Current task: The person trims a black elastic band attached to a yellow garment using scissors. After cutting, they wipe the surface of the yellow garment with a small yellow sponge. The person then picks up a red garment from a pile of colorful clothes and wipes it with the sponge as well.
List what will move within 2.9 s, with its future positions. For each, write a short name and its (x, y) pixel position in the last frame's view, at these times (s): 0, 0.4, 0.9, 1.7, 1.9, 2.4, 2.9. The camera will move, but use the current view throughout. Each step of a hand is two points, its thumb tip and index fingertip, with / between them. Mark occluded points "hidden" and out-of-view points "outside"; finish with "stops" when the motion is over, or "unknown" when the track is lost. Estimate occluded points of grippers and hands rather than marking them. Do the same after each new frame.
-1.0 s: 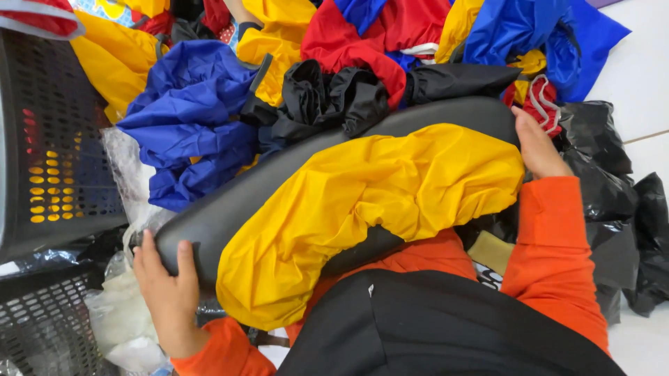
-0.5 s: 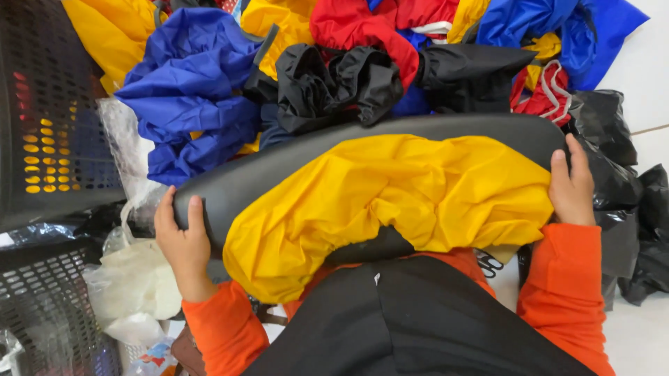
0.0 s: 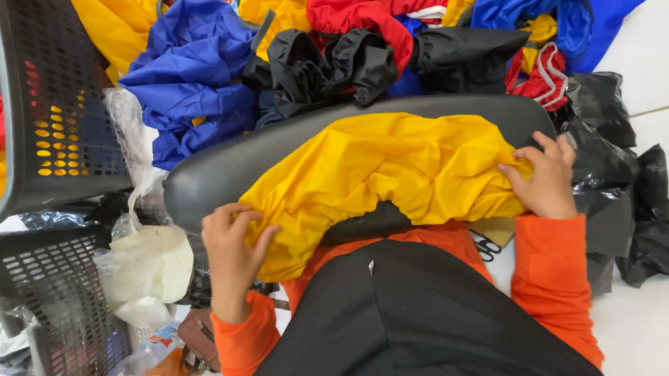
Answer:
yellow fabric seat cover: (371, 167) (383, 152) (366, 155) (357, 140) (362, 142) (354, 142) (359, 155)
small yellow sponge: (495, 230) (495, 230) (453, 200) (375, 146) (478, 74) (516, 105) (521, 188)
left hand: (273, 227)/(257, 219) (267, 212)/(253, 199) (347, 200)/(350, 192) (401, 215)/(392, 178) (404, 221)/(391, 172) (391, 211)/(379, 173) (277, 238)/(276, 229)
right hand: (505, 165)/(514, 160) (564, 163)/(574, 172) (477, 226)/(489, 223) (370, 159)/(367, 146) (457, 94)/(463, 77) (483, 118)/(491, 102) (505, 199)/(517, 179)

